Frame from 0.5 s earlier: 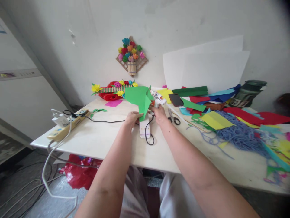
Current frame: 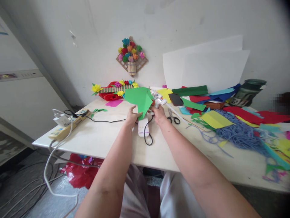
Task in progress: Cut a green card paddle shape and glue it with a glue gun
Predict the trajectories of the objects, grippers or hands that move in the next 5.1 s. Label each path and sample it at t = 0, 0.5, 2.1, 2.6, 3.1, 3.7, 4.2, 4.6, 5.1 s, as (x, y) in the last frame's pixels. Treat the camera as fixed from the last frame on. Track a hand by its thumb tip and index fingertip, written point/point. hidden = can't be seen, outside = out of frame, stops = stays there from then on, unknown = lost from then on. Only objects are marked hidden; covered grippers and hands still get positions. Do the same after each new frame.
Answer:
green card sheet: (139, 99) (139, 98) (142, 97) (141, 101) (142, 104) (143, 104) (143, 103) (142, 101) (142, 100)
white hot glue gun: (158, 103) (158, 104) (162, 104) (162, 105) (161, 107) (160, 108) (160, 107) (161, 107) (165, 105)
white paddle-shaped cardboard: (143, 127) (143, 127) (138, 122) (144, 124) (143, 124) (145, 123) (145, 123) stops
left hand: (144, 112)/(135, 106) (144, 113)/(142, 108) (139, 110)/(139, 105) (143, 111)/(141, 108) (144, 114)/(142, 111) (144, 113)/(144, 110) (145, 117)/(143, 110) (141, 109)/(141, 116) (138, 107)/(139, 112)
right hand: (149, 105)/(151, 102) (149, 105)/(152, 101) (153, 104)/(156, 103) (154, 110)/(155, 109) (153, 111)/(155, 110) (155, 106)/(155, 106) (156, 105)/(154, 105) (156, 108)/(156, 107) (158, 110)/(158, 109)

